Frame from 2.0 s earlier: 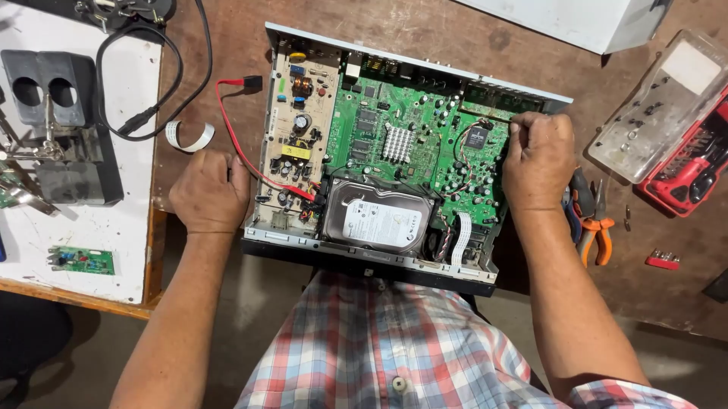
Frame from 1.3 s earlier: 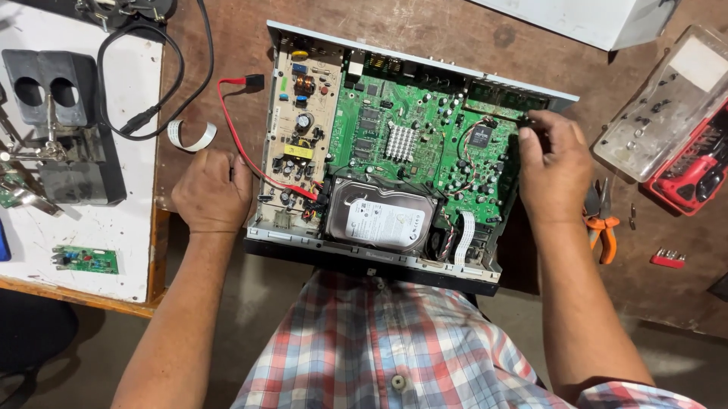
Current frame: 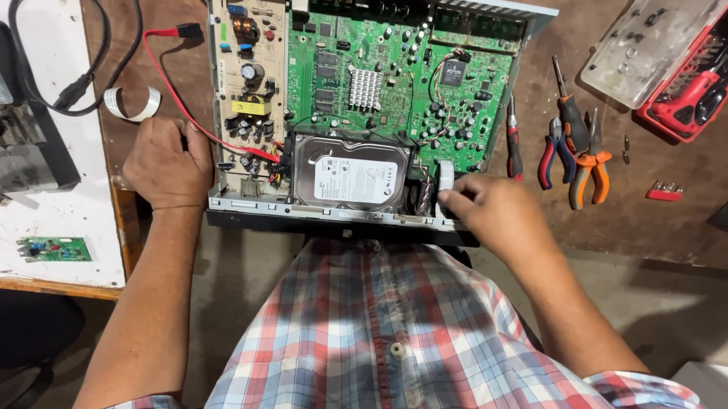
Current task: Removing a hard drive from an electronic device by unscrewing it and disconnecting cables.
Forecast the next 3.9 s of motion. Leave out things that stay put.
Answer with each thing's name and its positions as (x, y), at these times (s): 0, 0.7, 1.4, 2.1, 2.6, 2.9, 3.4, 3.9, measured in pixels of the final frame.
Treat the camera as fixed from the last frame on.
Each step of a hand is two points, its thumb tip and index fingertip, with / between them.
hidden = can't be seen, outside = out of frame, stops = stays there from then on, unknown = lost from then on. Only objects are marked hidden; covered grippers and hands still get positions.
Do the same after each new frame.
small red and black screwdriver: (513, 139) (513, 139) (513, 139) (513, 139) (513, 139) (526, 129) (536, 135) (536, 135)
white flat ribbon cable: (446, 185) (486, 204) (446, 241) (453, 209) (450, 217) (446, 189) stops
right hand: (441, 195)/(451, 204) (478, 219)/(467, 204) (457, 264)/(449, 259) (438, 197)/(453, 196) (436, 199)/(439, 197) (523, 135)/(522, 139) (563, 140)/(562, 134) (506, 195)/(509, 190)

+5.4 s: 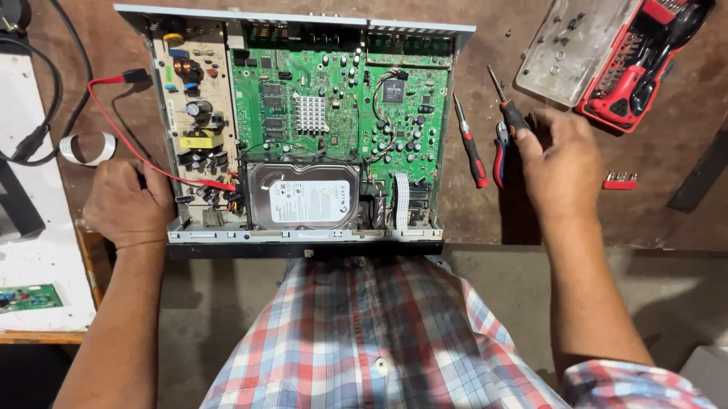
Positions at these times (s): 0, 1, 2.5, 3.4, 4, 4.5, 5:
small red and black screwdriver: (469, 141) (469, 141) (446, 210) (441, 208) (426, 193) (422, 195) (413, 193)
left hand: (144, 162)/(136, 185) (144, 161)/(135, 187) (149, 161)/(142, 176) stops
right hand: (523, 133)/(539, 115) (446, 178)/(466, 149) (463, 216)/(485, 216) (459, 211)/(477, 212) (464, 191)/(474, 188) (464, 192)/(488, 194) (457, 186)/(480, 192)

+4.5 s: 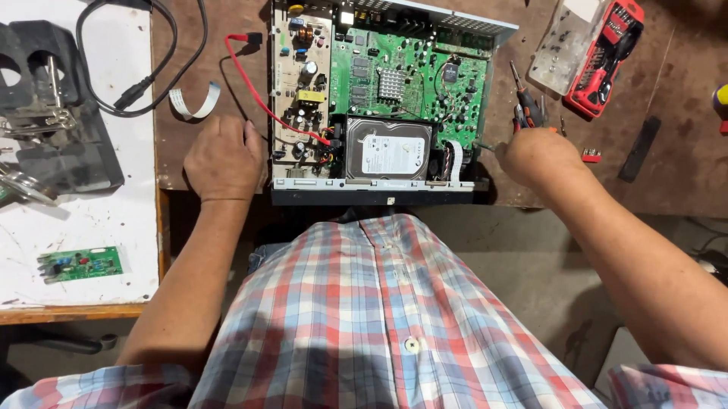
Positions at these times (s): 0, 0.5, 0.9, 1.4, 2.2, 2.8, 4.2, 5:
small red and black screwdriver: (493, 150) (488, 147) (485, 146) (488, 145) (487, 145) (489, 146) (477, 142) (537, 94)
right hand: (509, 155)/(523, 158) (507, 149)/(520, 155) (505, 138)/(518, 141) (513, 145)/(523, 147) (511, 143)/(521, 138) (520, 142)/(519, 151) (477, 154)/(479, 147) (516, 115)/(522, 115)

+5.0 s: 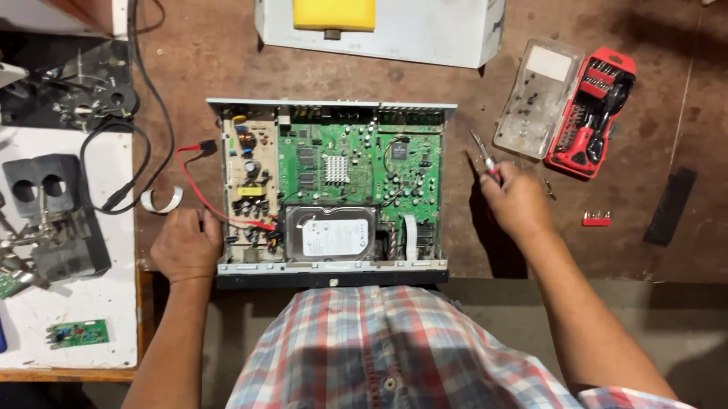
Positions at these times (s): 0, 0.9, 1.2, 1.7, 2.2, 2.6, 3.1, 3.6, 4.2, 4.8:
small red and black screwdriver: (490, 165) (456, 201) (456, 201) (456, 201) (456, 201) (456, 201) (456, 201) (456, 201) (440, 244) (450, 189)
right hand: (482, 181)/(493, 179) (482, 222)/(487, 200) (441, 234)/(440, 218) (411, 236)/(408, 222) (395, 251)/(395, 233) (389, 248)/(397, 230) (486, 200)/(492, 194) (493, 215)/(498, 217) (445, 255)/(456, 232) (477, 220)/(482, 218)

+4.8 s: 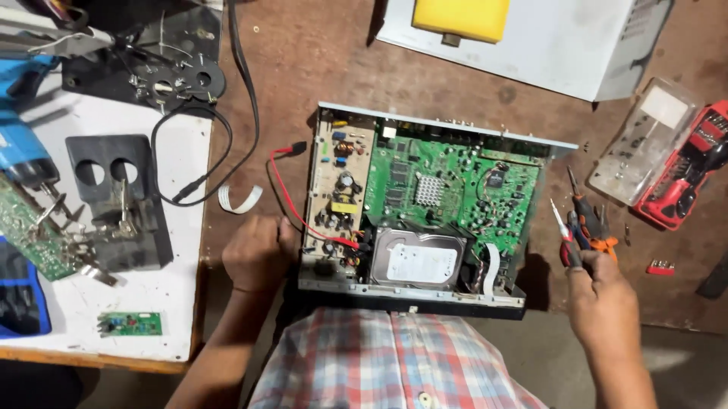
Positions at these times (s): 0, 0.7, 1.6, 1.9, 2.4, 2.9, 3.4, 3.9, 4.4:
small red and black screwdriver: (566, 236) (481, 226) (468, 222) (464, 225) (456, 224) (457, 223) (471, 226) (463, 227) (454, 223)
left hand: (280, 218)/(273, 239) (289, 219)/(280, 227) (290, 217)/(281, 225) (290, 218)/(282, 229) (290, 219)/(281, 227) (289, 219)/(280, 223) (291, 217)/(280, 226) (290, 220)/(282, 233) (284, 216)/(278, 233)
right hand: (577, 267)/(575, 261) (495, 243)/(492, 236) (487, 226)/(512, 250) (493, 240)/(502, 244) (472, 224)/(502, 261) (471, 231)/(501, 235) (489, 238)/(504, 227) (488, 236)/(500, 231) (474, 223)/(505, 234)

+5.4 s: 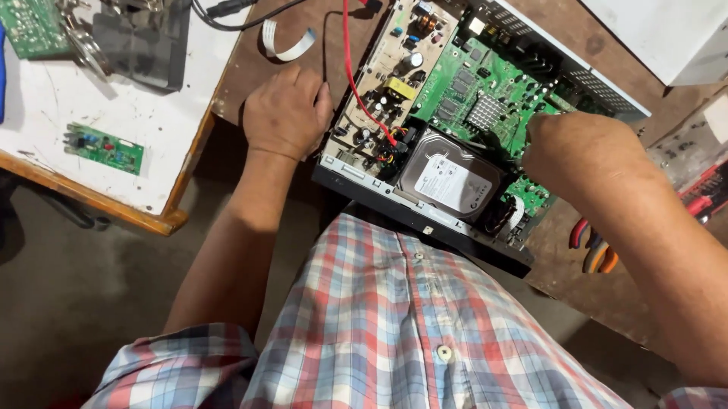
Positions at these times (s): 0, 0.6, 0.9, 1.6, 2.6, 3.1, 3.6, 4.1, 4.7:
small red and black screwdriver: hidden hidden (539, 149) (557, 170) (612, 197) (579, 224) (590, 225) (579, 224) (595, 259)
left hand: (324, 85)/(310, 93) (320, 89)/(310, 99) (317, 90)/(307, 105) (318, 90)/(301, 105) (308, 87)/(295, 102) (297, 85)/(282, 99) (288, 78)/(270, 97) (298, 79)/(282, 95) (341, 94)/(331, 17)
right hand: (556, 153)/(553, 159) (561, 163)/(542, 153) (547, 153)/(561, 166) (544, 186)/(557, 166) (619, 230)/(617, 209) (571, 242)/(581, 232) (586, 236)/(593, 230) (560, 240)/(565, 232) outside

